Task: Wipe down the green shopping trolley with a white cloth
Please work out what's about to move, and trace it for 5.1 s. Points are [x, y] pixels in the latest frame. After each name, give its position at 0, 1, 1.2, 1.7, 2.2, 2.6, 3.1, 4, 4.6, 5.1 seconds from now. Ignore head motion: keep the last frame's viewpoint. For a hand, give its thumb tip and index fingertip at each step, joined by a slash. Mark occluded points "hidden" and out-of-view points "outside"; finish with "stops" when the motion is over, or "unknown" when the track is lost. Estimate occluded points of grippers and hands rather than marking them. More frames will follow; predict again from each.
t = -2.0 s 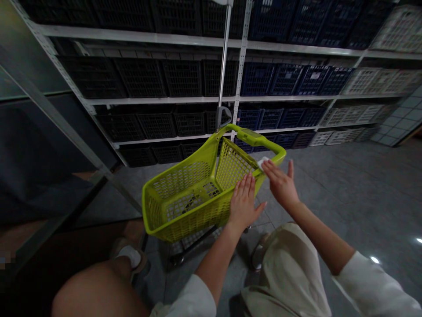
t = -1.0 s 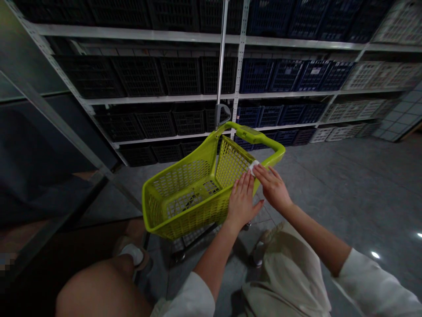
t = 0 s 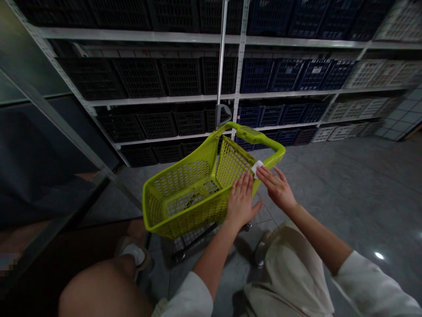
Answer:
white cloth: [257, 167] [270, 154] [255, 163] [252, 167] [254, 165] [252, 166] [255, 163] [257, 161] [274, 151] [277, 150]
left hand: [264, 201]/[252, 176] [263, 201]/[252, 176] [263, 201]/[252, 176] [262, 200]/[252, 176] [258, 197]/[251, 176] [254, 195]/[251, 177] [254, 195]/[251, 176] unknown
right hand: [273, 180]/[258, 168] [280, 166]/[265, 156] [270, 172]/[256, 162] [268, 176]/[252, 168] [268, 177]/[252, 168] [266, 178]/[252, 168] [271, 174]/[255, 165] [272, 172]/[256, 163] [282, 165]/[267, 157] [280, 164]/[267, 156]

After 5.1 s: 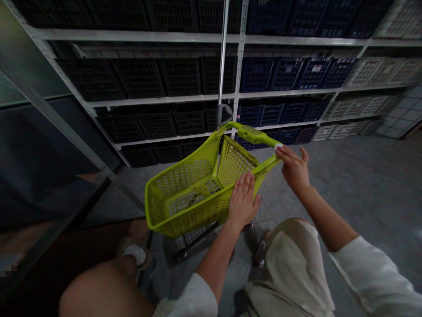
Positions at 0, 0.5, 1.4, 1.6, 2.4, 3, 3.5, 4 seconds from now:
white cloth: [278, 149] [269, 154] [258, 161] [263, 158] [256, 163] [280, 148] [261, 160] [277, 146]
right hand: [281, 163]/[268, 154] [276, 168]/[263, 159] [271, 172]/[256, 164] [277, 170]/[260, 162] [275, 174]/[258, 165] [286, 167]/[271, 153] [280, 172]/[265, 158] [291, 155]/[275, 150]

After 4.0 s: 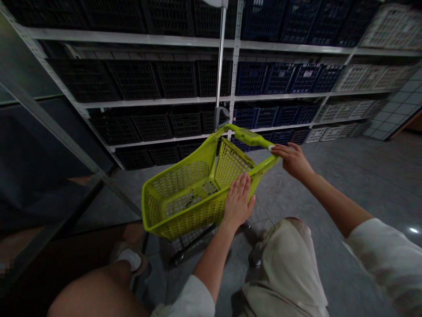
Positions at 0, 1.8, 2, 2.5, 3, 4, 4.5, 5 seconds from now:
green shopping trolley: [204, 186] [236, 176] [234, 174] [230, 175] [226, 174] [223, 176] stops
white cloth: [271, 148] [201, 175] [218, 179] [245, 173] [239, 174] [236, 173] [245, 170] [239, 172]
left hand: [255, 196]/[250, 177] [209, 123]/[244, 90] [205, 190]/[221, 158] [215, 209]/[223, 182] [215, 208]/[220, 182] [216, 211]/[218, 183] [219, 214]/[226, 187] [218, 211]/[223, 187]
right hand: [284, 156]/[270, 152] [204, 192]/[192, 185] [237, 196]/[217, 183] [257, 196]/[241, 177] [249, 195]/[234, 177] [246, 197]/[231, 177] [253, 193]/[241, 174] [247, 196]/[234, 176]

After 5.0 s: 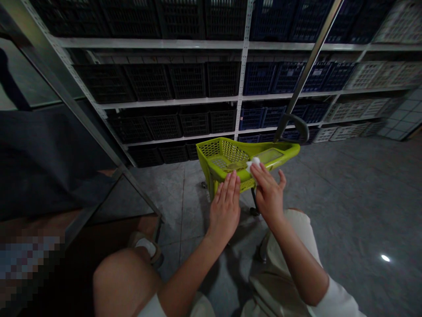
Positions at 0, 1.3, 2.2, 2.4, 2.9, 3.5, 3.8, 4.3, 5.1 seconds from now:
white cloth: [253, 164] [254, 162] [239, 169] [241, 166] [247, 164] [246, 163] [234, 167] [250, 163] [248, 162]
left hand: [233, 199]/[239, 178] [233, 199]/[236, 176] [238, 198]/[236, 175] [239, 198]/[236, 175] [236, 197]/[234, 174] stops
right hand: [260, 186]/[248, 167] [259, 184]/[247, 166] [252, 186]/[240, 169] [251, 187]/[240, 168] [253, 185]/[242, 167] [253, 184]/[242, 166] [248, 186]/[235, 169] [255, 183]/[243, 165] [252, 184]/[243, 166]

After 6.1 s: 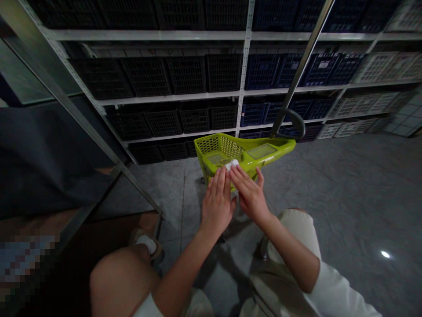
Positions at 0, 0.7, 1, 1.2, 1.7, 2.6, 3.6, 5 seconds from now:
green shopping trolley: [235, 158] [235, 159] [234, 163] [233, 163] [235, 163] [238, 162] [229, 160] [224, 164]
white cloth: [231, 166] [230, 166] [242, 162] [240, 164] [260, 157] [281, 155] [233, 167] [232, 169]
left hand: [233, 195]/[230, 171] [232, 195]/[229, 171] [233, 195]/[230, 171] [232, 195]/[229, 171] [230, 191]/[230, 169] [247, 194]/[243, 167] [235, 197]/[228, 170] [231, 199]/[226, 171]
right hand: [246, 185]/[234, 167] [246, 185]/[234, 166] [249, 183]/[238, 164] [250, 184]/[237, 166] [266, 177]/[259, 158] [279, 178]/[274, 156] [248, 191]/[238, 170] [237, 194]/[229, 175]

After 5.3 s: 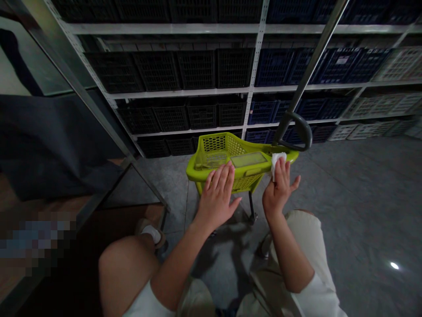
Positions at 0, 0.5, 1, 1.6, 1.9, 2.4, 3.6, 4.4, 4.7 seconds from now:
white cloth: [278, 161] [270, 161] [243, 164] [240, 164] [276, 161] [268, 161] [265, 161] [274, 160] [236, 164]
right hand: [272, 181]/[275, 160] [270, 181]/[267, 161] [254, 187]/[245, 166] [251, 188]/[240, 167] [272, 181]/[270, 159] [270, 183]/[266, 162] [268, 185]/[262, 161] [272, 183]/[270, 159] [245, 190]/[235, 168]

